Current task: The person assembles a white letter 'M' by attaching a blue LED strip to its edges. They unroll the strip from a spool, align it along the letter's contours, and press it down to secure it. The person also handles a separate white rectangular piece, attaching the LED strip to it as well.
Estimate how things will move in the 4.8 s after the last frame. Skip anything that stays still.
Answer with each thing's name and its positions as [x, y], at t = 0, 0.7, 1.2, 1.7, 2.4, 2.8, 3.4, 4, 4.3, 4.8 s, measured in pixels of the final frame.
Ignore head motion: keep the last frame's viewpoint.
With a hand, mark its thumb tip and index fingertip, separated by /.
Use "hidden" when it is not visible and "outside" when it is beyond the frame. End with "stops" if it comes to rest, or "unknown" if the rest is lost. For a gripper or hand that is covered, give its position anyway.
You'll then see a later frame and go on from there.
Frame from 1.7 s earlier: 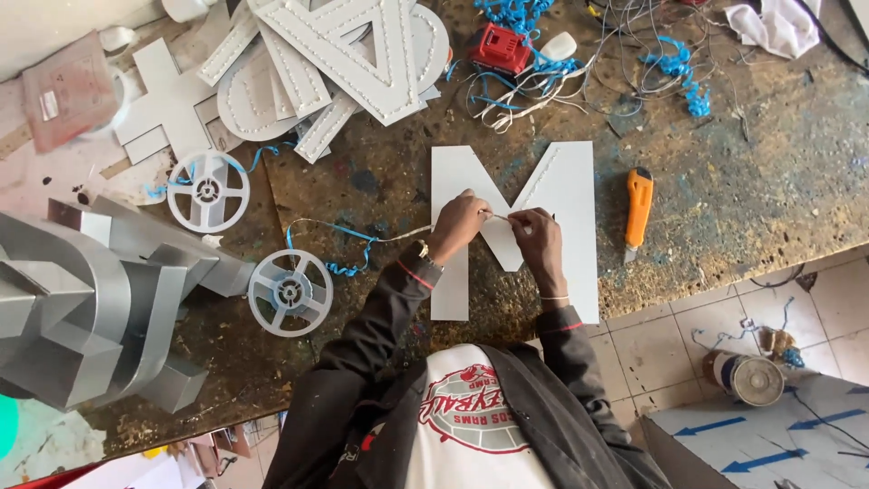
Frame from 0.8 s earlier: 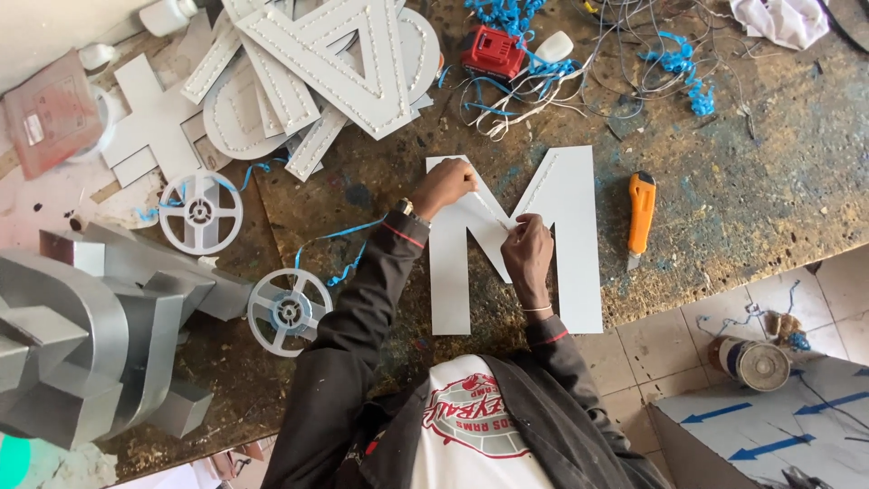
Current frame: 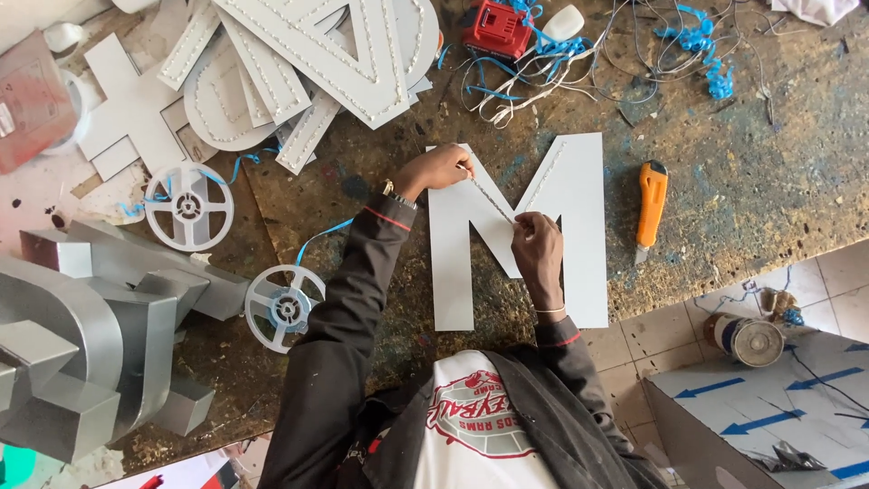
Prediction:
left hand: [470, 175]/[466, 181] [464, 166]/[463, 169] [460, 160]/[465, 167] [463, 156]/[471, 148] stops

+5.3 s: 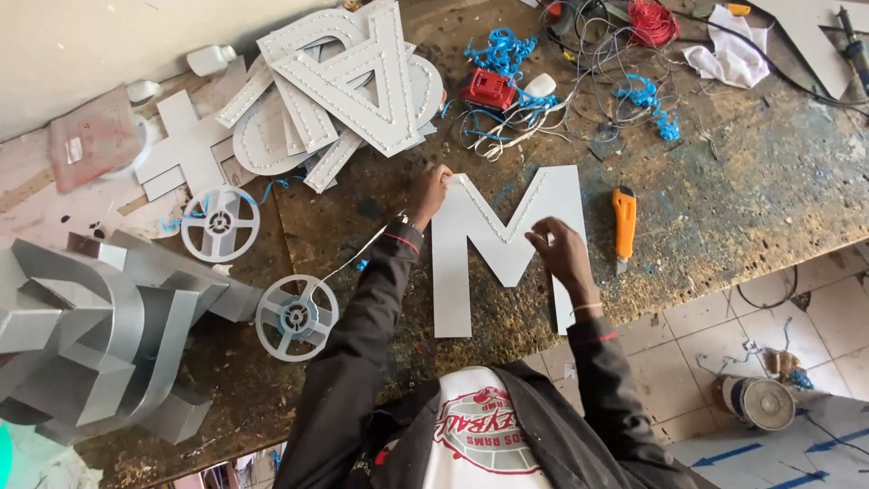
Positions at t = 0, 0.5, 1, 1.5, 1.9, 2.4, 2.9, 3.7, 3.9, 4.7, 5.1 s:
white LED strip: [478, 206] [467, 193] [487, 174] [498, 165] [495, 159] [495, 161] [494, 158] [497, 158] [498, 157] [493, 157] [491, 157]
left hand: [448, 182]/[451, 174] [432, 207]/[435, 197] [461, 157]/[465, 156] [484, 160]/[482, 158] [484, 152]/[480, 163] [481, 156]/[482, 149] [481, 152]/[479, 146] stops
right hand: [526, 238]/[528, 230] [519, 287]/[510, 227] [498, 275]/[515, 238] [502, 177]/[514, 171] [506, 165]/[512, 159] [507, 167]/[510, 162] [508, 165]/[509, 161] [508, 172]/[509, 165] [510, 175]/[510, 168] [500, 168]/[498, 163] [490, 161]/[493, 154]

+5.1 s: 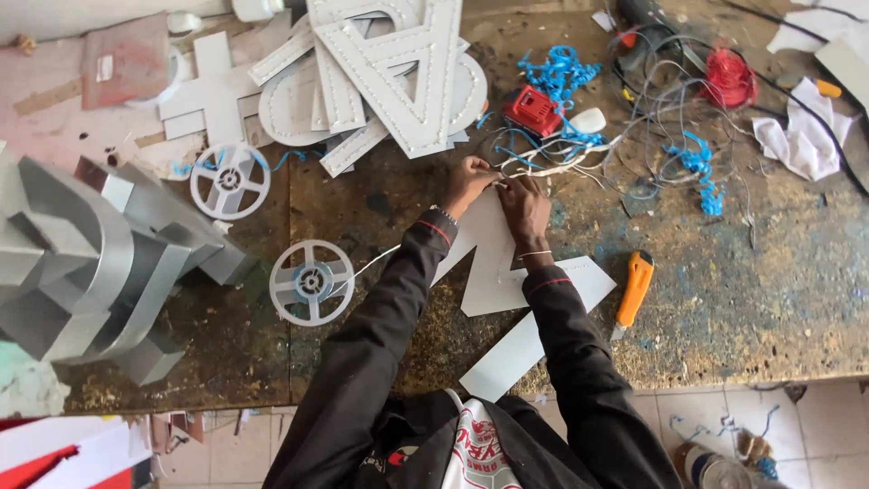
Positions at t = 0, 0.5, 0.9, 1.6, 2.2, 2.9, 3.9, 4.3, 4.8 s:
white LED strip: [500, 179] [493, 179] [452, 204] [438, 220] [458, 196] stops
curly blue backing tape: hidden hidden [409, 228] [327, 299] [288, 313] stops
left hand: [499, 173]/[489, 166] [480, 181]/[476, 176] [397, 233]/[399, 227] [272, 342]/[273, 349] [431, 228]/[428, 220] [427, 226]/[428, 229] [421, 231]/[425, 233] [418, 231]/[421, 227] [413, 231]/[418, 226]
right hand: [497, 184]/[502, 178] [501, 179]/[502, 177] [498, 172]/[500, 173] [499, 167]/[504, 168] [498, 168]/[503, 167] [500, 166]/[504, 167] [498, 172]/[495, 173] stops

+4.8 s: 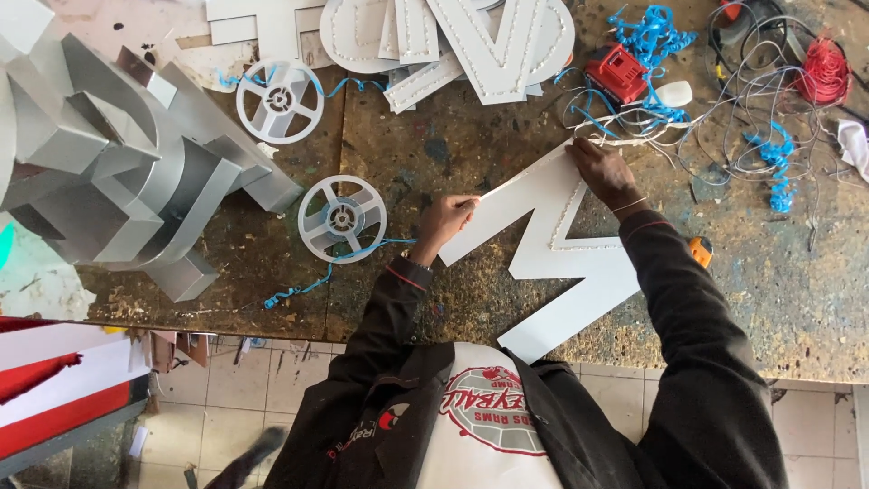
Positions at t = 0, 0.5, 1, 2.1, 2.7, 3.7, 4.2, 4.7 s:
white LED strip: [523, 173] [523, 174] [525, 181] [510, 189] [495, 197] [488, 200] [481, 205] [453, 222]
left hand: [475, 204]/[477, 199] [475, 205]/[480, 200] [481, 212]/[486, 205] [461, 219]/[459, 229] [432, 239]/[431, 248] stops
right hand: [574, 155]/[569, 156] [571, 152]/[566, 150] [567, 145]/[573, 146] [576, 151]/[576, 151] [571, 151]/[580, 149] [527, 164]/[569, 149] [507, 179]/[565, 154] [453, 213]/[509, 178]

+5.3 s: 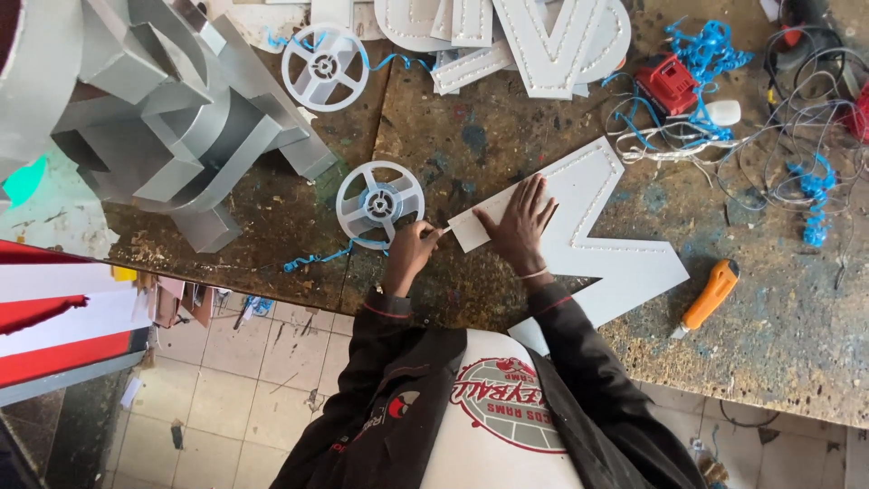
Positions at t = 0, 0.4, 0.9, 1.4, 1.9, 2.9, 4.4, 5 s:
white plastic LED spool: [380, 204] [380, 204] [380, 204] [400, 152] [389, 160] [350, 88] [352, 71] [354, 12]
white LED strip: [468, 216] [444, 214] [471, 175] [462, 199] [493, 180] [438, 199] [491, 179] [391, 196]
left hand: [438, 229]/[435, 235] [433, 233]/[427, 221] [435, 197]/[452, 176] [378, 146]/[368, 140] [414, 155]/[421, 129] [368, 92]/[380, 94] [356, 116]/[363, 121] [323, 25]/[330, 17]
right hand: [470, 214]/[520, 178] [504, 223]/[511, 175] [452, 222]/[450, 192] [482, 216]/[485, 214] [439, 190]/[449, 191] [512, 279]/[507, 279] [558, 217]/[541, 233] [437, 258]/[435, 249]

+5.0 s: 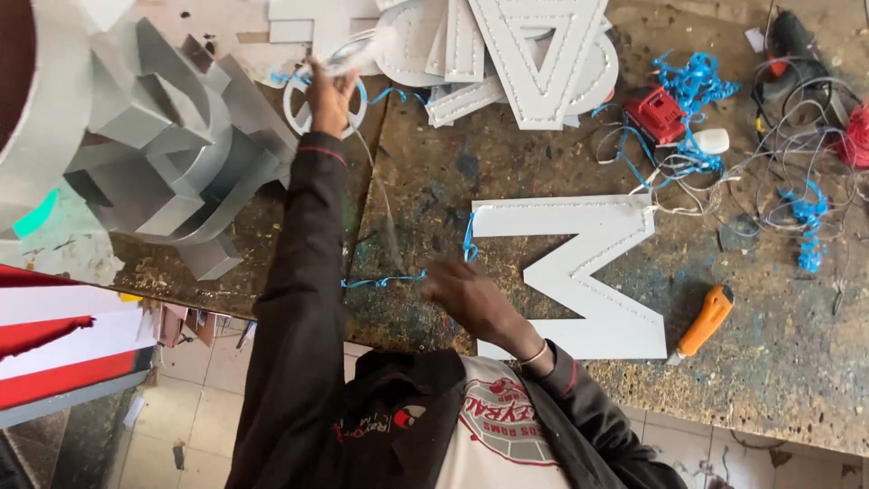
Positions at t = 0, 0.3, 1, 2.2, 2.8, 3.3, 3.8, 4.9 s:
white letter M: [569, 277] [569, 277] [546, 278] [545, 304] stops
white plastic LED spool: [356, 52] [328, 61] stops
white LED strip: [391, 224] [439, 269] [477, 186] [484, 187] [490, 189] [485, 214] [487, 216] [488, 221]
left hand: [326, 64]/[333, 57] [398, 126]/[385, 119] [471, 178]/[472, 179] [482, 185]/[478, 183] [488, 190]/[473, 208] [492, 206]/[489, 213] [494, 205]/[491, 211] [490, 218]/[483, 222]
right hand: [434, 289]/[432, 280] [524, 233]/[525, 211] [524, 228]/[542, 200] [522, 219]/[533, 203] [493, 194]/[500, 191] [500, 196]/[497, 194] [497, 192]/[497, 187] [500, 199]/[503, 199]

